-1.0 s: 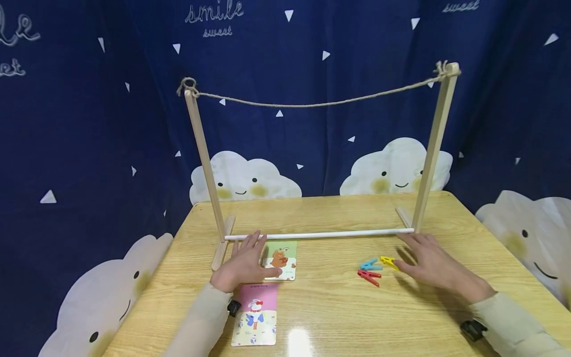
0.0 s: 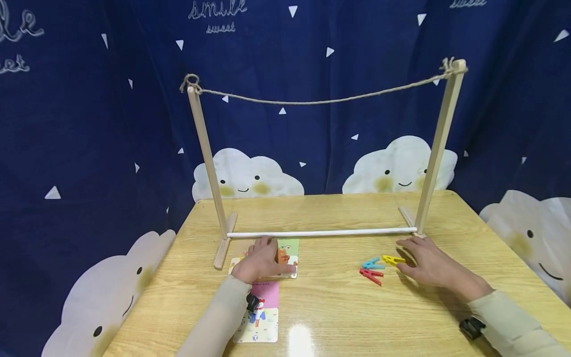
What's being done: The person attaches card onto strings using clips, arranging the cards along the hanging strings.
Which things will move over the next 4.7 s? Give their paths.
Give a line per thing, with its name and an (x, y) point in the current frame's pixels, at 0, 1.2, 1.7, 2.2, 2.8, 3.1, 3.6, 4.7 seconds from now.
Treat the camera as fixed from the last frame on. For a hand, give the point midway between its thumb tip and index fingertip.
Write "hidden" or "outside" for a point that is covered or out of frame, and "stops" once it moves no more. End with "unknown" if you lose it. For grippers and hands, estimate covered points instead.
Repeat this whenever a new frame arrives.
green bear card: (284, 258) (287, 265) (286, 265) (285, 265) (285, 265) (286, 265) (286, 259) (272, 214)
yellow clothespin: (393, 260) (394, 261) (393, 261) (394, 261) (394, 261) (394, 260) (394, 256) (360, 223)
left hand: (289, 253) (291, 260) (288, 255) (286, 257) (285, 254) (286, 254) (285, 243) (267, 206)
right hand: (398, 254) (400, 262) (399, 262) (400, 264) (401, 264) (401, 264) (401, 259) (363, 223)

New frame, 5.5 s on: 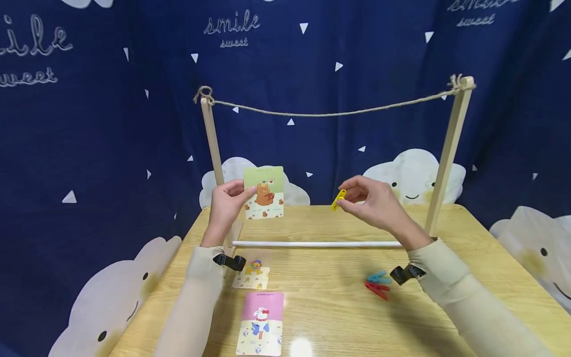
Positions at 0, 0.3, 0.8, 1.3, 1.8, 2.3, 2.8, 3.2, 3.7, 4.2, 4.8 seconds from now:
green bear card: (264, 192) (261, 184) (255, 174) (256, 159) (256, 153) (255, 151) (257, 149) (258, 150) (260, 150) (259, 150) (266, 157)
yellow clothespin: (339, 199) (329, 185) (308, 144) (291, 110) (275, 99) (267, 106) (264, 112) (263, 118) (263, 119) (264, 118) (266, 125)
left hand: (257, 186) (255, 179) (248, 167) (249, 151) (249, 144) (247, 142) (250, 140) (251, 140) (252, 141) (251, 139) (247, 135)
right hand: (341, 198) (332, 183) (312, 140) (296, 103) (280, 92) (271, 98) (268, 104) (266, 110) (266, 111) (265, 110) (282, 100)

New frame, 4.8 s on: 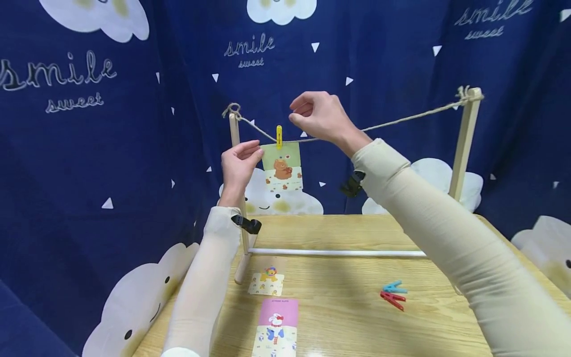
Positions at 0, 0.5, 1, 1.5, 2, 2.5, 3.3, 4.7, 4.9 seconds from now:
left hand: (263, 146) (257, 151) (265, 180) (273, 213) (281, 254) (285, 284) (282, 302) (280, 307) (279, 307)
right hand: (294, 113) (322, 141) (353, 192) (377, 230) (393, 258) (397, 269) (400, 282) stops

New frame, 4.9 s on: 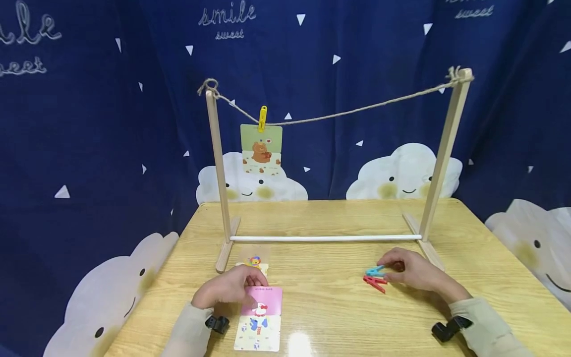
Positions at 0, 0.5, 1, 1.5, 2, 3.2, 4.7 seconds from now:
pink cartoon card: (259, 317) (260, 318) (263, 310) (266, 296) (269, 286) (275, 256) (317, 190)
blue clothespin: (376, 272) (376, 272) (378, 267) (380, 264) (384, 255) (389, 223) (353, 137)
left hand: (263, 297) (264, 295) (268, 281) (262, 269) (262, 264) (271, 235) (311, 172)
right hand: (382, 270) (383, 270) (385, 267) (386, 261) (389, 251) (394, 218) (357, 130)

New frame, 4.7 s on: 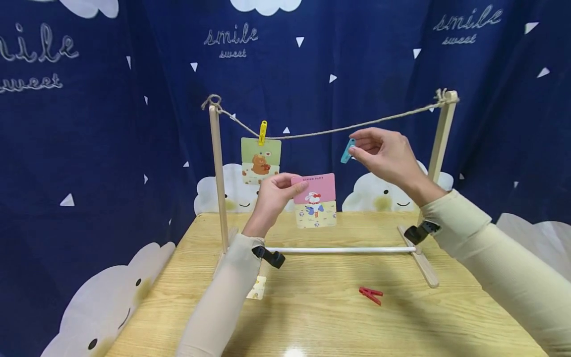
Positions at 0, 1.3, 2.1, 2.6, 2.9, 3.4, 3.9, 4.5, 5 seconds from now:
pink cartoon card: (314, 200) (316, 176) (314, 174) (313, 171) (315, 170) stops
blue clothespin: (348, 151) (320, 121) (319, 133) (316, 137) (317, 139) stops
left hand: (308, 183) (311, 158) (308, 153) (309, 151) (310, 151) (311, 152) (310, 154) (303, 151) (292, 160)
right hand: (352, 144) (325, 113) (323, 124) (319, 129) (319, 131) stops

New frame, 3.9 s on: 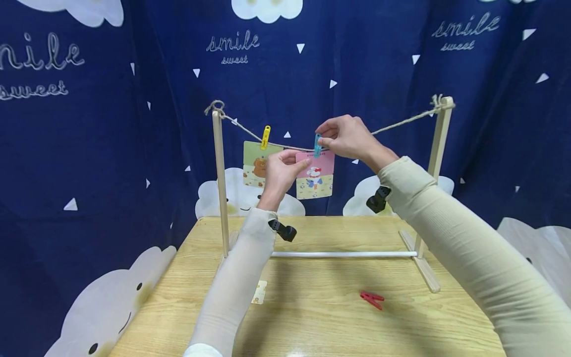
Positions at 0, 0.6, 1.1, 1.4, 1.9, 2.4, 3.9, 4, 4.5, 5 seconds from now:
left hand: (311, 158) (303, 155) (293, 164) (289, 175) (279, 202) (269, 224) (252, 261) (251, 261) (254, 270) (261, 270)
right hand: (320, 138) (321, 138) (320, 140) (326, 139) (345, 178) (363, 224) (374, 273) (374, 274) (375, 282) (375, 292)

